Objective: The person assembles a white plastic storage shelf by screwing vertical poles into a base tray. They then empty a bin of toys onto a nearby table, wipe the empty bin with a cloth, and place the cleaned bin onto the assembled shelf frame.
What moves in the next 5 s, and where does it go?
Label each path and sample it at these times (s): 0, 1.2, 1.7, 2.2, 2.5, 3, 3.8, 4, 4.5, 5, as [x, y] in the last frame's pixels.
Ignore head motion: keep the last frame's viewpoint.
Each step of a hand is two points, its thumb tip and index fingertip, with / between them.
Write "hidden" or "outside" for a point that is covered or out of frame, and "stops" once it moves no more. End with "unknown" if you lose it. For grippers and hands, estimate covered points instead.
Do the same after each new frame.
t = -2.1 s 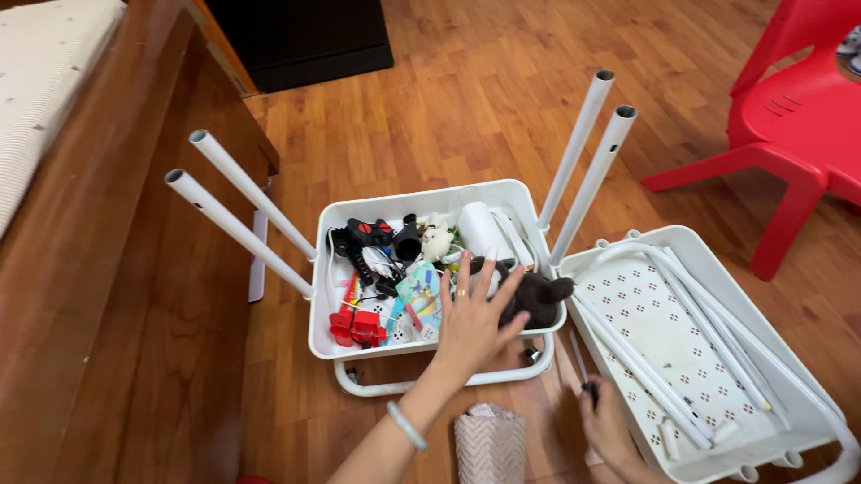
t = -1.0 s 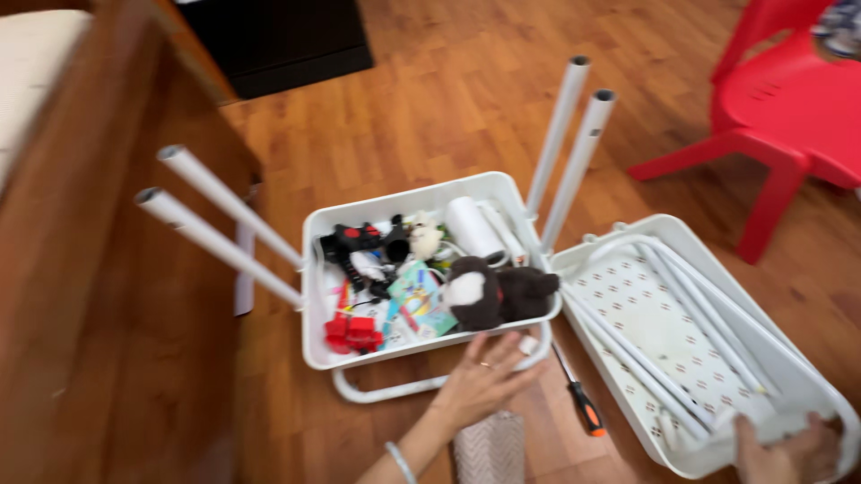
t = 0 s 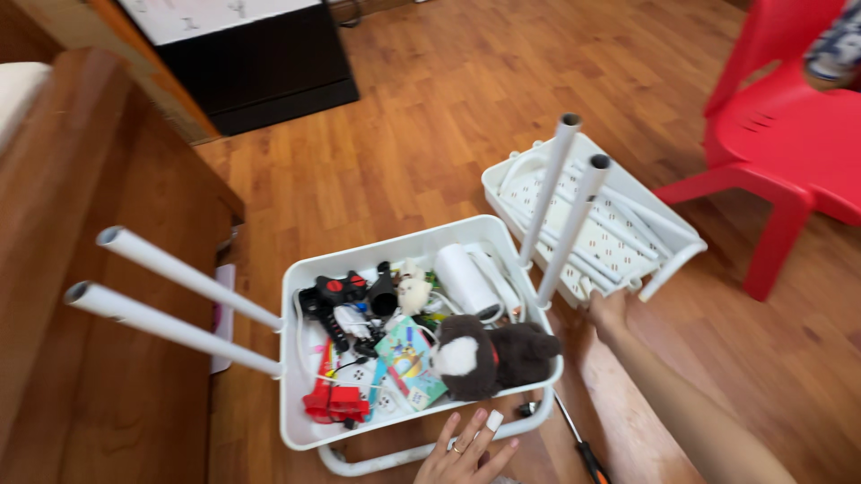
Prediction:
white tray holding shelf poles: [589, 218] hidden hidden hidden [577, 174] stops
white plastic toy bin: hidden hidden hidden hidden hidden hidden outside outside outside [751, 415]
right hand: [595, 293]/[598, 277] outside unknown

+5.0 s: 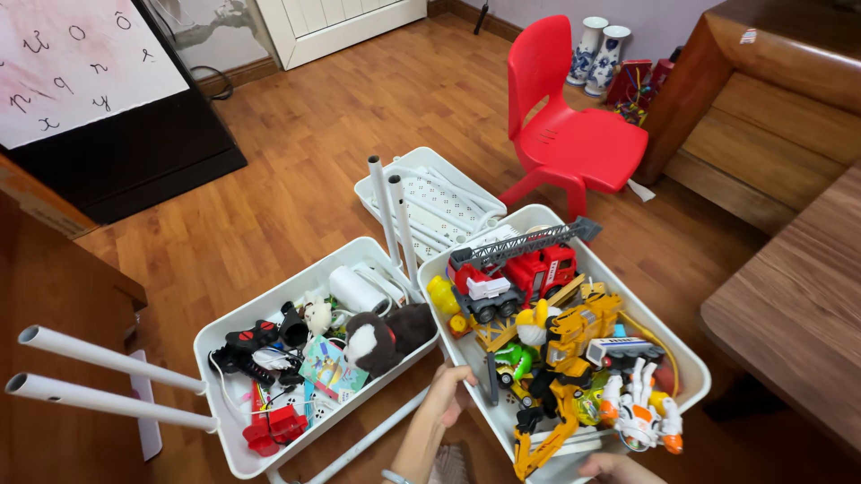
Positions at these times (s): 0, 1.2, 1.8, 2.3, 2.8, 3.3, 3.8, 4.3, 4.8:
white plastic toy bin: [562, 350] [554, 327] [554, 327] [554, 327] [554, 327] [554, 327] [554, 327] [552, 337] [553, 346]
beige patterned cloth: [451, 467] [451, 467] [451, 467] outside outside outside hidden hidden hidden
bunch of toy train, yellow car and white robot: [627, 394] [627, 394] [627, 394] [627, 394] [627, 394] [627, 394] [627, 394] [627, 394] [631, 352]
left hand: [471, 376]/[471, 366] [511, 385]/[494, 368] [473, 449]/[467, 428] outside/[403, 467] outside outside [471, 389]/[464, 375] [497, 352]/[480, 347] [531, 313]/[525, 311]
right hand: [584, 463]/[578, 473] [598, 407]/[596, 412] [578, 433]/[576, 432] [463, 466]/[447, 434] outside/[443, 482] [457, 443]/[452, 436] [659, 390]/[672, 375] [679, 405]/[684, 398] [626, 375]/[651, 327]

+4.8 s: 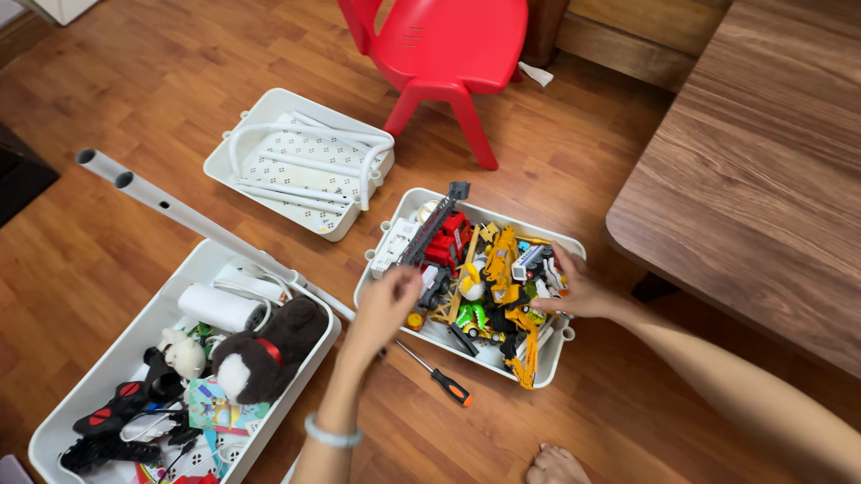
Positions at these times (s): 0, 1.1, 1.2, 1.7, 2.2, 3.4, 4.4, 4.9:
red toy fire truck: [439, 250] [432, 254] [433, 252] [381, 229] [587, 153] outside stops
bunch of toy train, yellow car and white robot: [541, 278] [529, 280] [530, 276] [541, 284] [817, 244] outside outside outside
left hand: [415, 287]/[412, 282] [434, 298]/[402, 257] [435, 299]/[401, 258] [402, 270]/[357, 246] [606, 204]/[568, 180] [828, 124]/[782, 147] [491, 259]/[460, 262] [503, 270]/[485, 283]
right hand: [539, 307]/[555, 245] [522, 318]/[529, 259] [522, 315]/[530, 259] [539, 318]/[546, 261] [799, 293]/[852, 204] outside [512, 264]/[543, 271] [513, 284]/[540, 295]

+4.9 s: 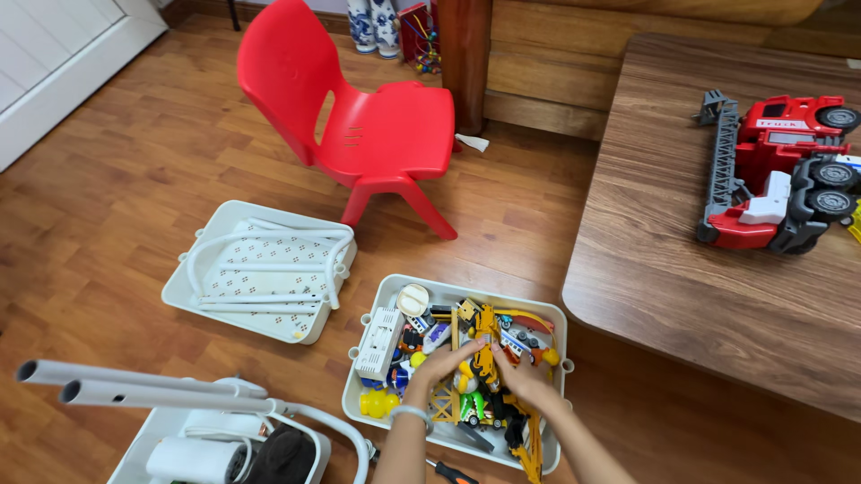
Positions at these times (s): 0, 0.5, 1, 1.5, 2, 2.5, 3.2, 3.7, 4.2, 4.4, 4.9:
bunch of yellow construction toys: [487, 376] [486, 386] [481, 396] [491, 368] outside outside [823, 283] stops
white boxy plastic toy: [378, 343] [378, 343] [378, 343] [378, 343] [378, 343] [378, 343] [395, 330] [419, 346] [435, 359] [444, 362] [415, 351]
bunch of orange toy truck and yellow and gray pieces: hidden hidden hidden hidden hidden hidden [522, 369] [514, 383] [508, 388] [511, 391] [509, 401]
left hand: [482, 344]/[469, 355] [489, 351]/[483, 349] [477, 378]/[477, 376] [518, 358]/[500, 342] outside outside [412, 351]/[380, 331] [441, 377]/[394, 358] [454, 397]/[417, 370] [457, 399]/[423, 371] [446, 395]/[407, 363]
right hand: [498, 351]/[528, 354] [523, 363]/[539, 358] [504, 399]/[509, 371] [544, 393]/[554, 339] outside outside [524, 370]/[539, 338] [500, 403]/[519, 340] [511, 426]/[511, 361] [508, 424]/[505, 362] [503, 413]/[499, 372]

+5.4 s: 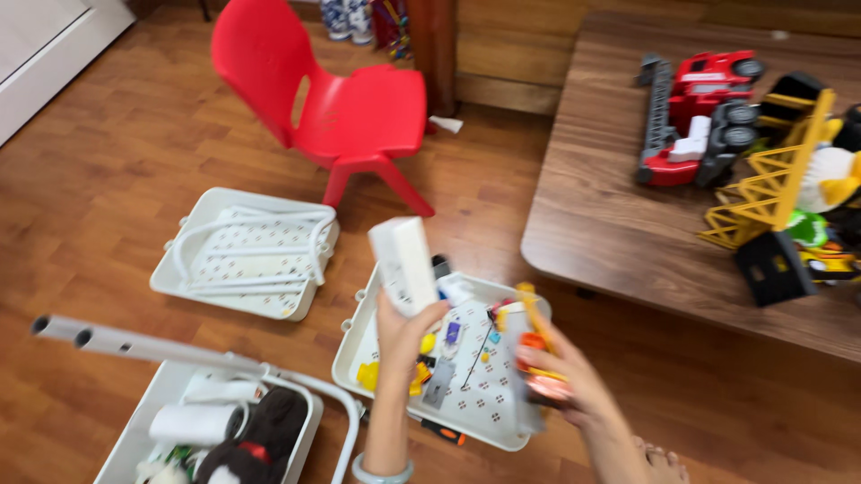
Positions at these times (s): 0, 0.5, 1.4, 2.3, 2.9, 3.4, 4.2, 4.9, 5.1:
white boxy plastic toy: [405, 265] [663, 191] [652, 204] [652, 204] [652, 204] [652, 204] [652, 204] [692, 358] [674, 357]
bunch of orange toy truck and yellow and gray pieces: [535, 363] [678, 254] [685, 256] stops
handful of small toy vehicles with yellow truck: [428, 302] [428, 302] [428, 302] [477, 328] [746, 171] outside hidden hidden hidden
yellow toy duck bunched with small toys: [370, 376] [370, 376] [370, 376] [370, 376] [370, 376] [370, 376] [370, 376] [366, 357] [398, 351]
left hand: [445, 308]/[417, 280] [656, 237]/[612, 178] [419, 285]/[385, 266] [480, 337]/[471, 333] [739, 212]/[692, 176] outside/[837, 62] [381, 291]/[383, 290] [414, 392]/[399, 351] [430, 384]/[412, 344]
right hand: [524, 354]/[527, 305] [672, 227]/[704, 193] [492, 323]/[499, 300] [497, 334]/[483, 335] [792, 197]/[761, 160] outside [497, 308]/[521, 281] [631, 350]/[647, 322] [633, 355]/[651, 330]

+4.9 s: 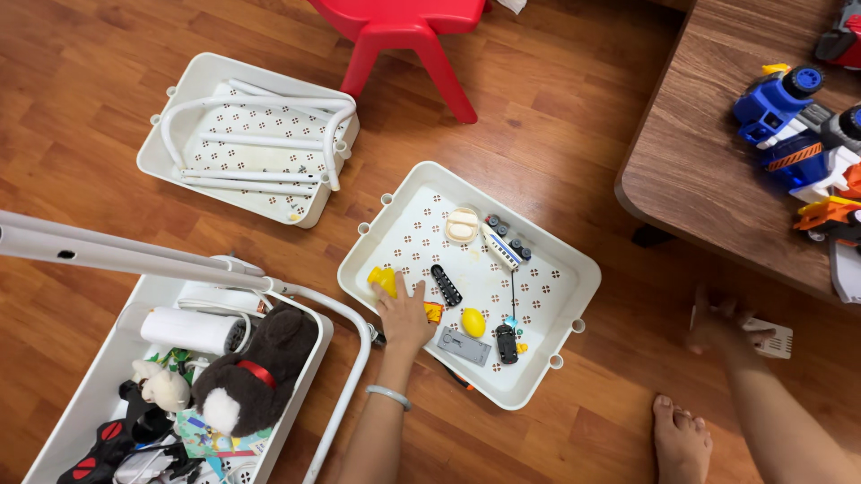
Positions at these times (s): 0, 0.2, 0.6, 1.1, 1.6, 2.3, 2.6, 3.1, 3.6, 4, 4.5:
white boxy plastic toy: [753, 333] [730, 329] [553, 297] [500, 297] [576, 324] outside outside outside hidden hidden hidden
yellow toy duck bunched with small toys: [383, 281] [420, 281] [428, 276] [445, 276] [517, 247] outside outside hidden hidden hidden hidden
small black toy car: [506, 344] [506, 344] [506, 344] [506, 344] [506, 344] [506, 344] [506, 344] [506, 344] [506, 344] [506, 344] [506, 322]
left hand: [434, 327]/[422, 282] [455, 324]/[439, 277] [445, 272]/[400, 271] [461, 270]/[437, 268] [544, 255]/[523, 222] outside outside [524, 171]/[504, 165] [466, 315]/[454, 298] [482, 361]/[479, 298] [480, 351]/[485, 321]
right hand: [688, 317]/[716, 289] [690, 324]/[719, 299] [543, 285]/[542, 261] [486, 262]/[475, 276] [598, 271]/[556, 240] outside outside [690, 393]/[694, 394] [677, 233]/[681, 174] [519, 344]/[512, 281] [505, 329]/[502, 318]

